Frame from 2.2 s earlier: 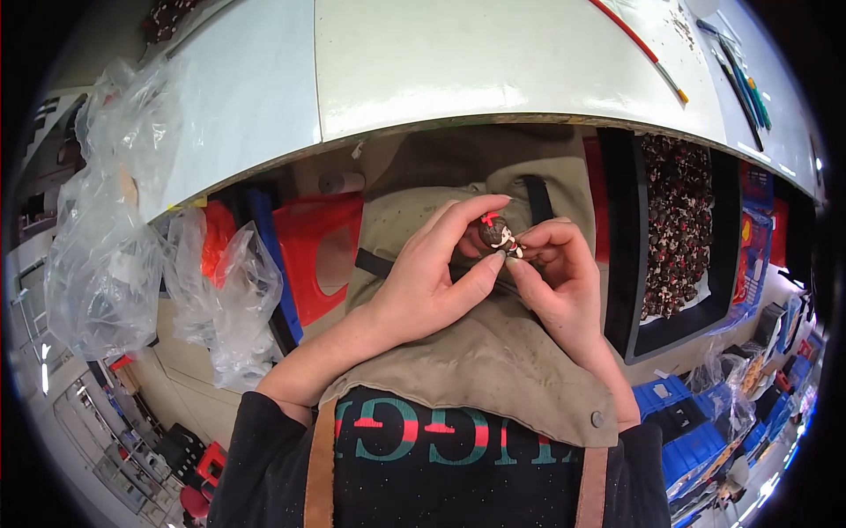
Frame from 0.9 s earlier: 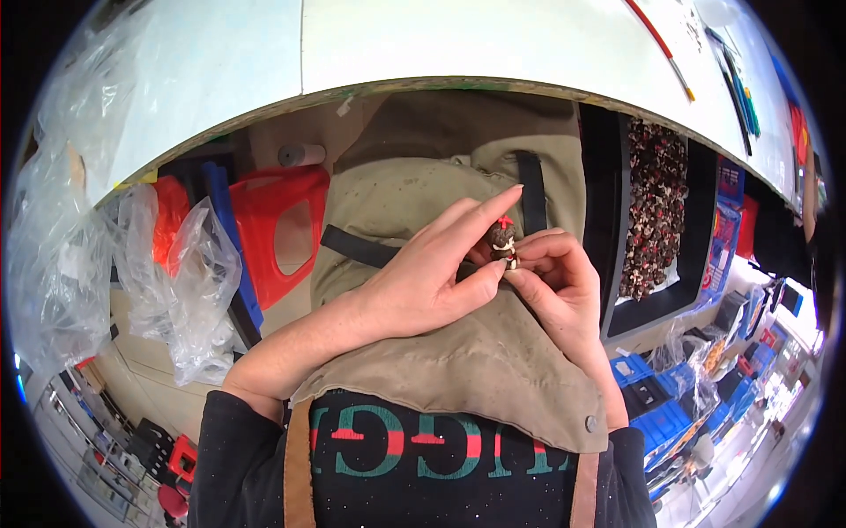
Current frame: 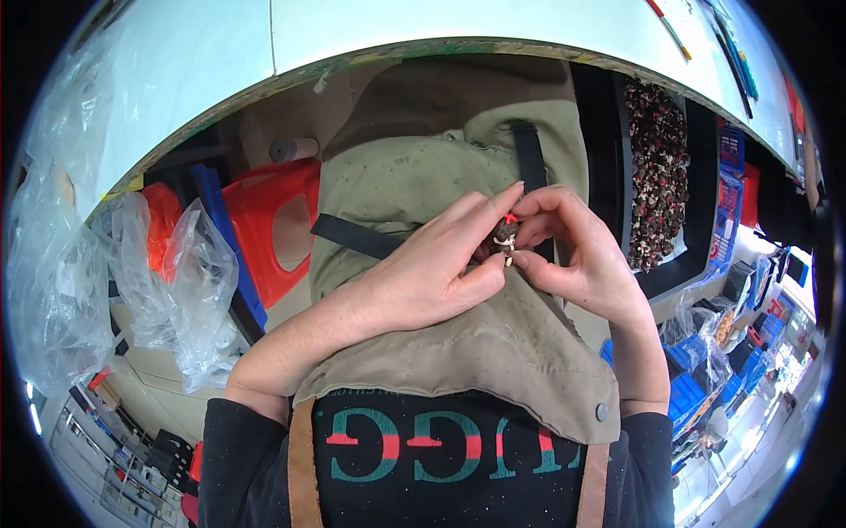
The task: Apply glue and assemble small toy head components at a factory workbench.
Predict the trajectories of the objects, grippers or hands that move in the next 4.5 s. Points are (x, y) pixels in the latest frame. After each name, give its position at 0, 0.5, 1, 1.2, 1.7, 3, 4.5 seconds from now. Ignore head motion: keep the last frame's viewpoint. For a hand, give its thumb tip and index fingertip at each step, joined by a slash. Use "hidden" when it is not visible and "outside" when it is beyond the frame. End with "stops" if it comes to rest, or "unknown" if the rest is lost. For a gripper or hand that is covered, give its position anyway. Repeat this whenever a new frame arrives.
small brown toy figurine with red bow: (505, 238) (519, 225) (528, 181) (500, 185) (495, 149) (506, 201) (515, 186)
white glue bottle with blue nozzle: hidden hidden hidden hidden hidden (621, 232) (757, 155)
left hand: (491, 262)/(519, 186) (511, 248)/(532, 172) (519, 200)/(540, 132) (495, 202)/(510, 134) (489, 170)/(498, 104) (499, 240)/(532, 152) (509, 218)/(533, 143)
right hand: (524, 259)/(522, 210) (539, 247)/(541, 199) unknown

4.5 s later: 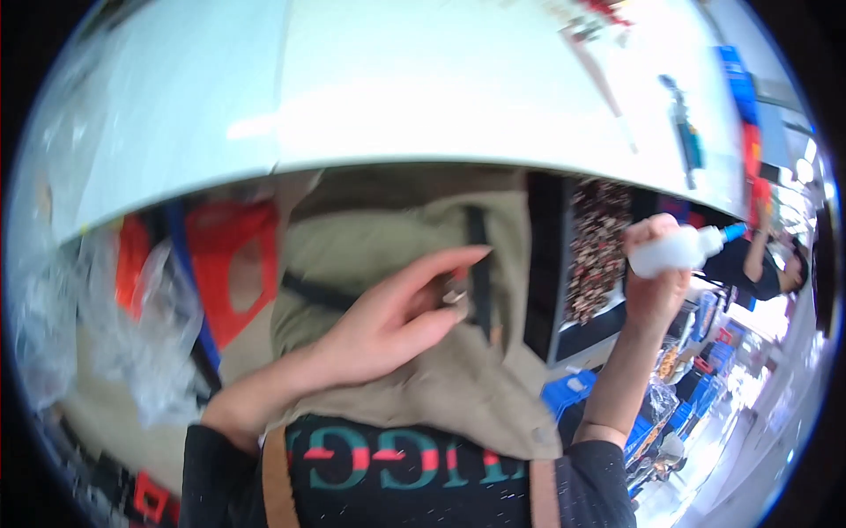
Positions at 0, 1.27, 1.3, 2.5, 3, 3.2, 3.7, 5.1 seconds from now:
small brown toy figurine with red bow: (455, 293) (454, 312) (454, 313) (452, 321) (459, 329) (460, 334) (465, 339) (467, 340)
left hand: (448, 319)/(473, 256) (445, 334)/(463, 268) (446, 335)/(464, 269) (447, 339)/(460, 268) (452, 346)/(475, 283) (453, 348)/(486, 285) (458, 365)/(483, 291) (469, 372)/(487, 305)
right hand: (667, 261)/(654, 227) (472, 332)/(473, 282) (471, 333)/(472, 284) (460, 339)/(467, 305) (462, 347)/(474, 314) (464, 353)/(474, 317) (471, 357)/(480, 316) (481, 361)/(487, 321)

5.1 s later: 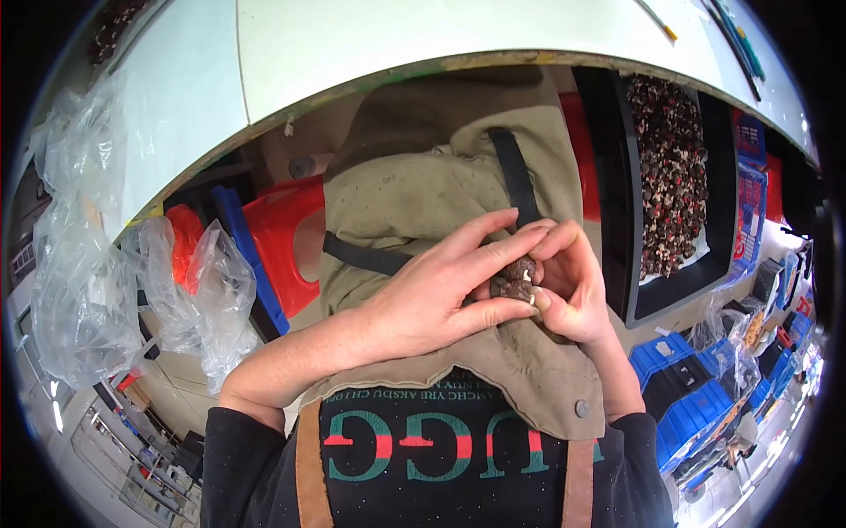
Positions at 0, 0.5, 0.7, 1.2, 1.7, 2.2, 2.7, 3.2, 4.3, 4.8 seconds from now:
small brown toy figurine with red bow: (516, 279) (555, 268) (552, 280) (546, 284) (539, 280) (558, 251) (557, 233) (558, 214) (560, 205) (552, 204)
left hand: (519, 319)/(537, 233) (512, 323)/(455, 151) (508, 334)/(457, 156) (533, 326)/(552, 241) (523, 308)/(547, 239) (561, 281)/(539, 223) (557, 257)/(526, 218) (565, 244)/(526, 211) (532, 200)/(533, 187) (479, 190)/(494, 184)
right hand: (532, 304)/(539, 254) (572, 295)/(572, 243) (569, 307)/(572, 250) (562, 303)/(562, 246) (560, 297)/(556, 242) (581, 262)/(552, 233) (574, 247)/(540, 220) (595, 222)/(554, 213) (582, 213)/(555, 202) (578, 217)/(549, 214)

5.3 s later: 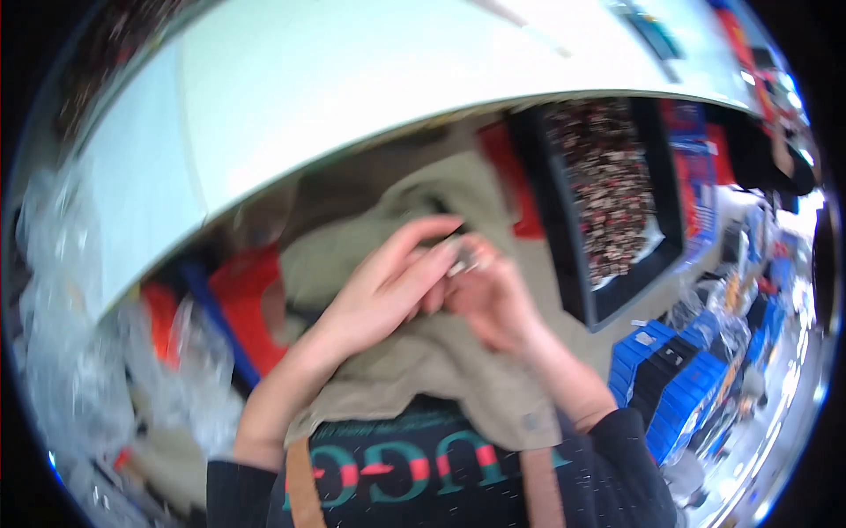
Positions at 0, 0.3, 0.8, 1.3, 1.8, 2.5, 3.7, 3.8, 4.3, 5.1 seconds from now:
small brown toy figurine with red bow: (461, 257) (436, 268) (435, 277) (438, 269) (438, 266) (449, 256) (452, 285) (451, 335) (424, 343) (440, 332)
left hand: (432, 247)/(450, 227) (428, 261)/(438, 238) (434, 274)/(449, 248) (437, 271)/(452, 247) (440, 267)/(454, 248) (456, 263)/(467, 246) (459, 312)/(462, 239) (456, 352)/(469, 251) (431, 371)/(448, 266) (446, 367)/(462, 260)
right hand: (472, 256)/(447, 247) (455, 265)/(440, 257) (449, 278)/(431, 264) (451, 269)/(428, 254) (451, 266)/(427, 252) (462, 259)/(433, 247) (461, 296)/(457, 268) (465, 337)/(464, 296) (447, 358)/(439, 315) (459, 351)/(458, 308)

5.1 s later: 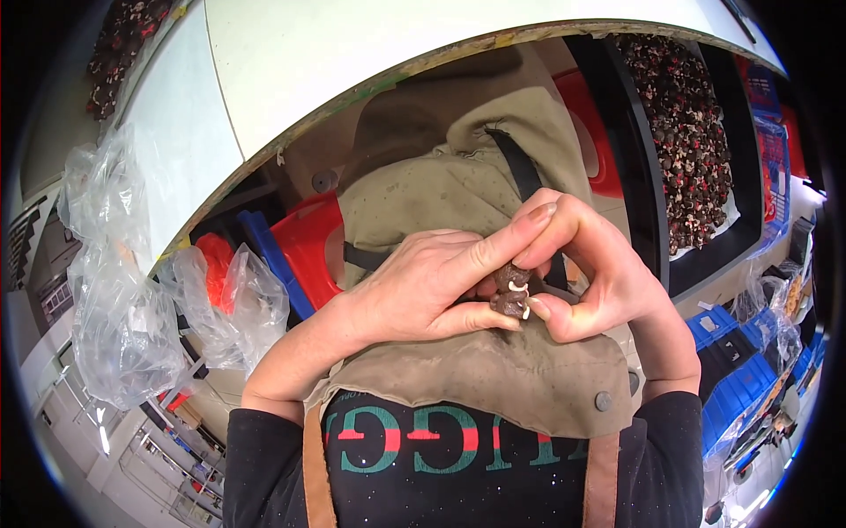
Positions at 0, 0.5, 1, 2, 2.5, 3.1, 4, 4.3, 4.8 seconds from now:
small brown toy figurine with red bow: (512, 292) (496, 283) (479, 274) (487, 261) stops
left hand: (513, 333)/(544, 206) (508, 455)/(536, 417) (482, 312)/(517, 187) (478, 291)/(481, 197) (479, 293)/(478, 197) (483, 290)/(473, 194) (483, 291)/(473, 195) (480, 290)/(479, 204) (481, 291)/(468, 201)
right hand: (531, 318)/(536, 265) outside/(573, 521) (503, 300)/(507, 244) (501, 289)/(504, 245) (500, 291)/(505, 248) (511, 282)/(494, 233) (517, 285)/(484, 237) (518, 285)/(486, 239) (500, 290)/(491, 237)

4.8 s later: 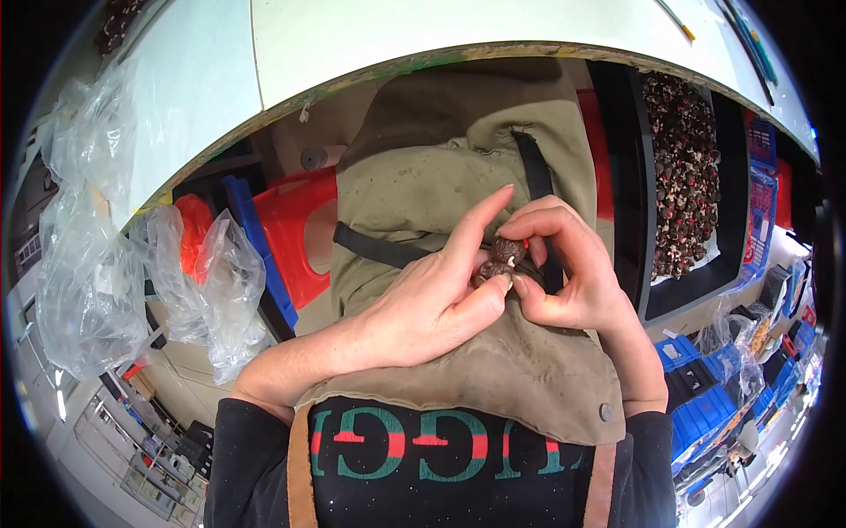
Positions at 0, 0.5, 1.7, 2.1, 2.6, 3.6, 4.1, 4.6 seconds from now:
small brown toy figurine with red bow: (502, 260) (545, 250) (606, 216) (611, 205) (626, 211) (634, 208) (617, 216) (604, 215)
crumpled white tissue: hidden hidden hidden hidden outside (656, 148) (612, 209) (586, 232)
left hand: (498, 286)/(493, 194) (528, 294)/(509, 191) (493, 194)/(530, 142) outside unknown
right hand: (513, 287)/(514, 233) (557, 272)/(545, 215) (628, 233)/(589, 190) (634, 226)/(597, 183) (649, 232)/(612, 193) (652, 229)/(615, 183) (631, 230)/(580, 187) (629, 233)/(575, 187)

